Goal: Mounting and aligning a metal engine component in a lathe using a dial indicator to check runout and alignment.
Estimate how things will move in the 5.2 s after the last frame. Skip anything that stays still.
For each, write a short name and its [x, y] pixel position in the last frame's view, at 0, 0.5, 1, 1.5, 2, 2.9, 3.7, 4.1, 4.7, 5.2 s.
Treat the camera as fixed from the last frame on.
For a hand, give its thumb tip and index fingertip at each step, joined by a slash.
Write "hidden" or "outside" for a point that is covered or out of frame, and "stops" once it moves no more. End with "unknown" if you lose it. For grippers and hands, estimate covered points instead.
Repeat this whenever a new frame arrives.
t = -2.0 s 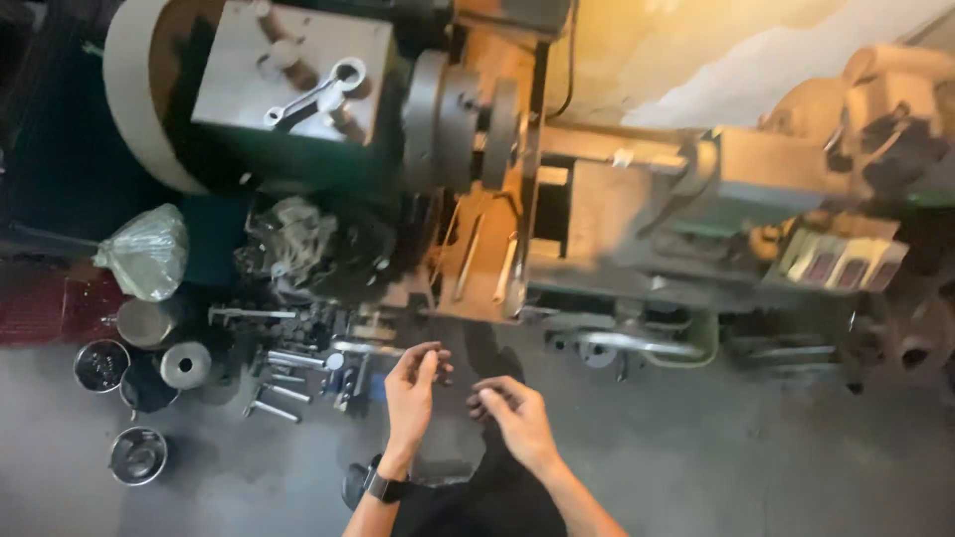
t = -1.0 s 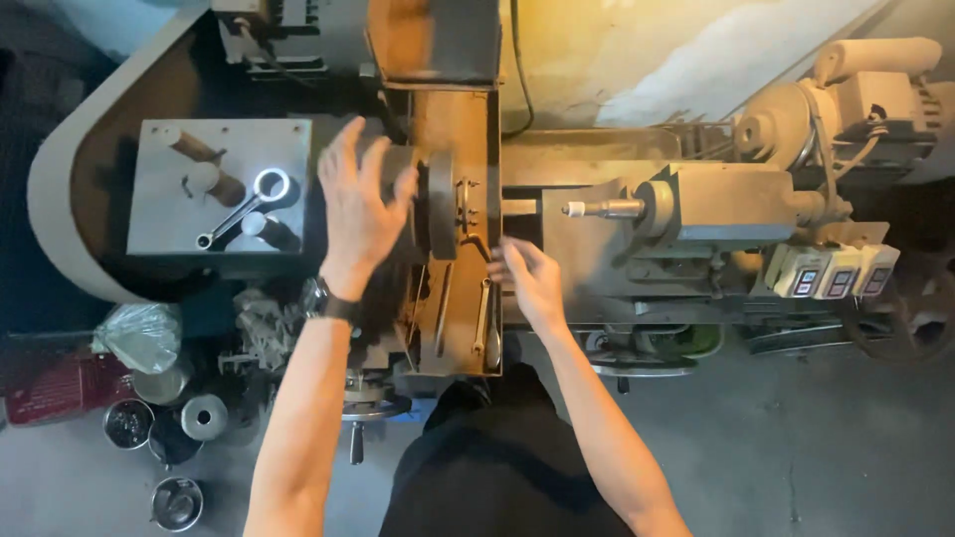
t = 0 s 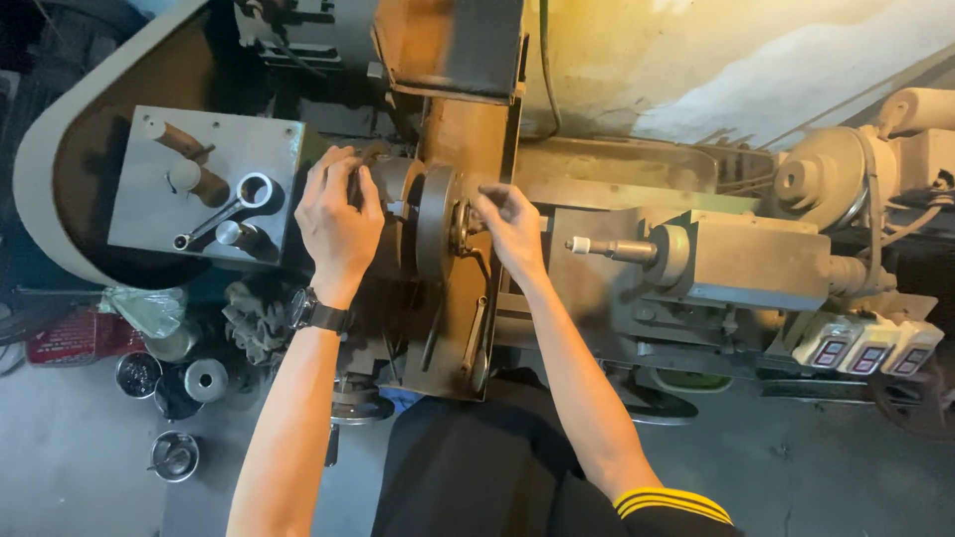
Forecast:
steel connecting rod: [222, 215] [222, 215] [222, 215] [222, 215] [222, 215] [191, 198] [477, 354] [473, 338] [481, 331] [499, 325]
left hand: [362, 171]/[357, 162] [365, 170]/[361, 162] [359, 166]/[351, 156] [362, 168]/[338, 154] [357, 179]/[336, 162] [165, 235]/[149, 209] [479, 373]/[487, 374] [472, 357]/[483, 349] [483, 341]/[487, 329] [505, 339]/[506, 308]
right hand: [477, 206]/[477, 193] [472, 231]/[473, 224] [461, 257]/[474, 189] [450, 304]/[487, 242] [414, 307]/[459, 239] [358, 389]/[352, 373] [526, 307]/[524, 297] [525, 287]/[513, 279] [517, 331]/[503, 298] [525, 327]/[510, 283]

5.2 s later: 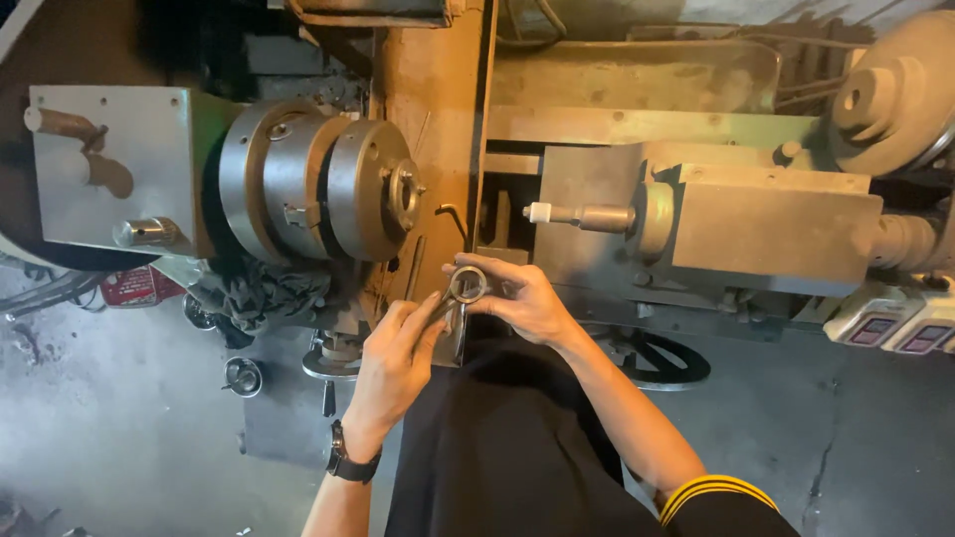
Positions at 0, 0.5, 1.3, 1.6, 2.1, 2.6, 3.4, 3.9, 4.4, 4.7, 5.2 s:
steel connecting rod: [449, 301] [446, 319] [443, 300] [416, 276] [326, 220] [378, 195] [370, 204] stops
left hand: [440, 327]/[438, 293] [444, 348]/[423, 295] [238, 155]/[212, 127] [393, 307]/[390, 260] [330, 233]/[324, 202] [385, 207]/[382, 183] [371, 214]/[373, 192] stops
right hand: [473, 306]/[458, 255] [471, 319]/[461, 274] [457, 321]/[458, 275] [438, 297]/[441, 249] [444, 269]/[435, 248] [425, 237]/[443, 184] [401, 249]/[427, 165] stops

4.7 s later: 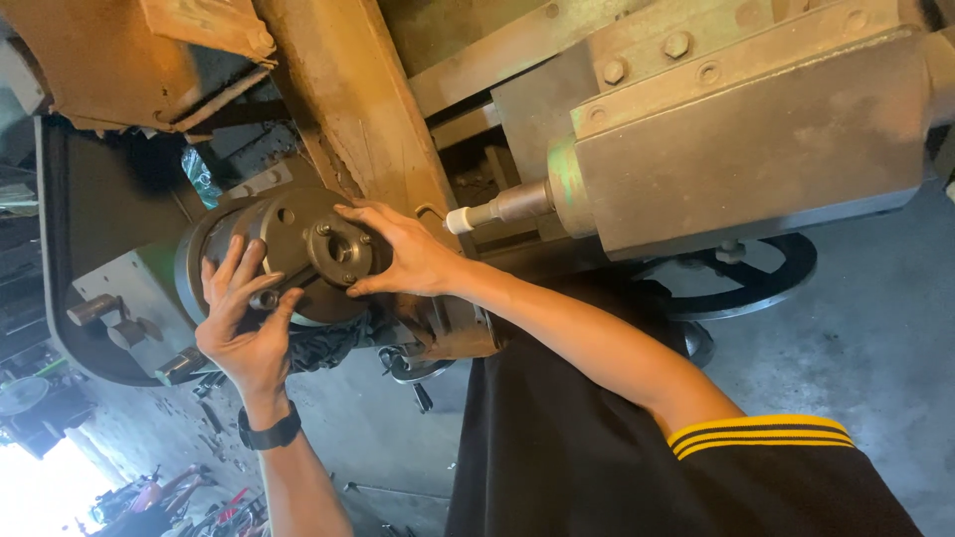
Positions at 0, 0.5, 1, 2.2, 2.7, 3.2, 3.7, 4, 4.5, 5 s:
steel connecting rod: [294, 280] [295, 281] [297, 280] hidden hidden hidden hidden [338, 214] [322, 231] [312, 239]
left hand: [300, 289]/[280, 273] [303, 290]/[282, 277] [302, 289]/[281, 276] [309, 225]/[301, 218] [348, 189]/[337, 181] [398, 178]/[386, 169] [407, 250]/[393, 233] [396, 251]/[378, 230] [379, 250]/[358, 225] [373, 253]/[352, 226]
right hand: [353, 300]/[337, 208] [354, 298]/[337, 207] [354, 298]/[337, 208] [423, 166]/[414, 148] [429, 152]/[424, 127] [410, 201]/[398, 175] [449, 188]/[438, 155] [421, 218]/[413, 186] [385, 246]/[372, 204] [381, 248]/[366, 202]

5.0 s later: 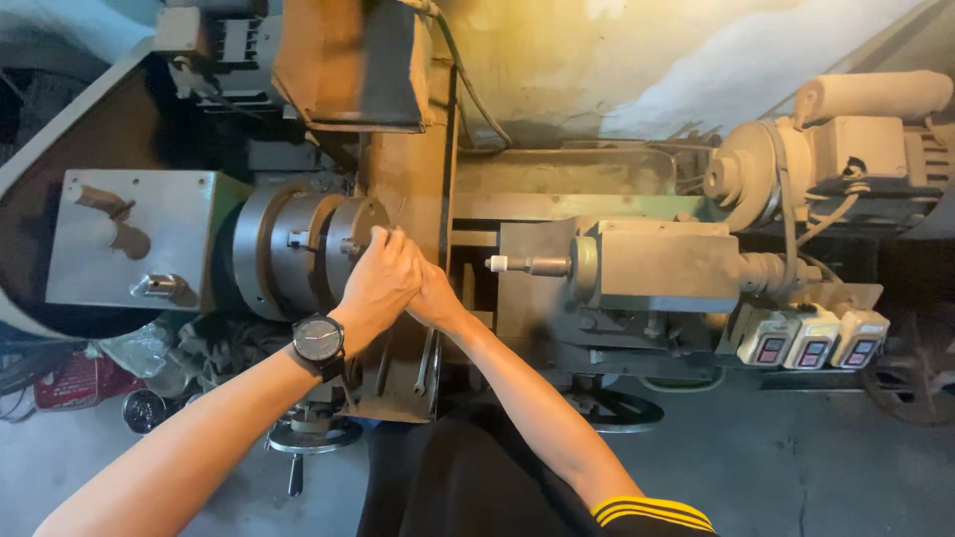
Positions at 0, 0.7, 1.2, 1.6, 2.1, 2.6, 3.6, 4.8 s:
steel connecting rod: [355, 248] hidden hidden hidden [386, 254] stops
lathe chuck with round clamping fixture: [306, 251] [306, 251] [306, 251] [306, 251] [324, 249] [330, 244] [330, 240] [306, 254]
small steel wrench: [424, 364] [424, 364] [424, 364] [424, 364] [406, 383] [416, 306] [392, 264] [388, 270]
left hand: [405, 275]/[401, 249] [398, 272]/[395, 250] [398, 271]/[397, 246] [408, 271]/[416, 233] [275, 192]/[251, 174] [290, 191]/[252, 178] [278, 195]/[253, 184] [273, 257]/[233, 234]
right hand: [390, 284]/[397, 247] [406, 267]/[412, 255] [401, 263]/[408, 260] [400, 303]/[406, 293] [393, 354]/[404, 338] [406, 317]/[408, 296] [396, 306]/[394, 268] [399, 301]/[391, 271]

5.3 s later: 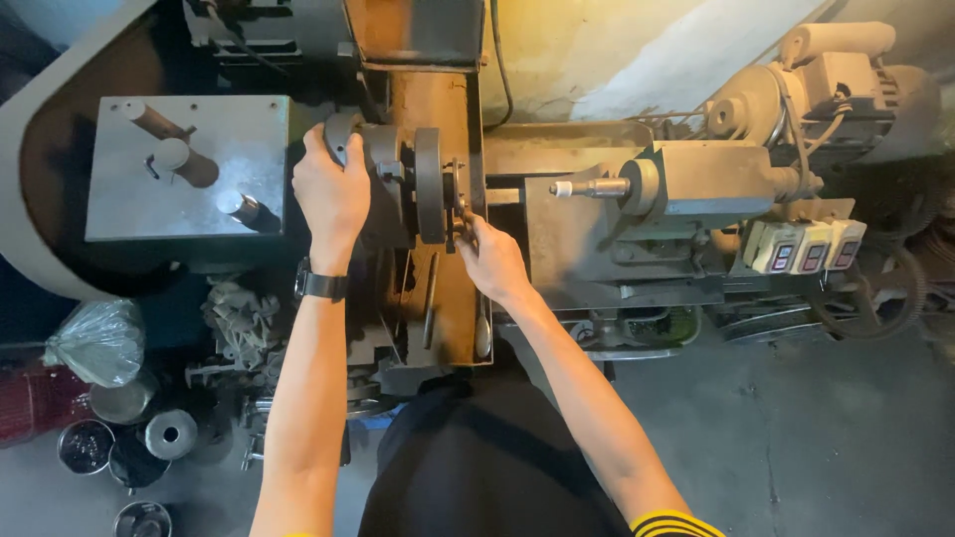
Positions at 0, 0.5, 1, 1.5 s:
small steel wrench: [464, 216] [484, 208] [461, 203] [477, 241]
left hand: [355, 136]/[328, 124] [358, 198]/[319, 173] [354, 140]/[326, 119] [353, 150]/[322, 127]
right hand: [460, 239]/[463, 216] [478, 226]/[473, 207] [464, 233]/[461, 206] [470, 252]/[477, 239]

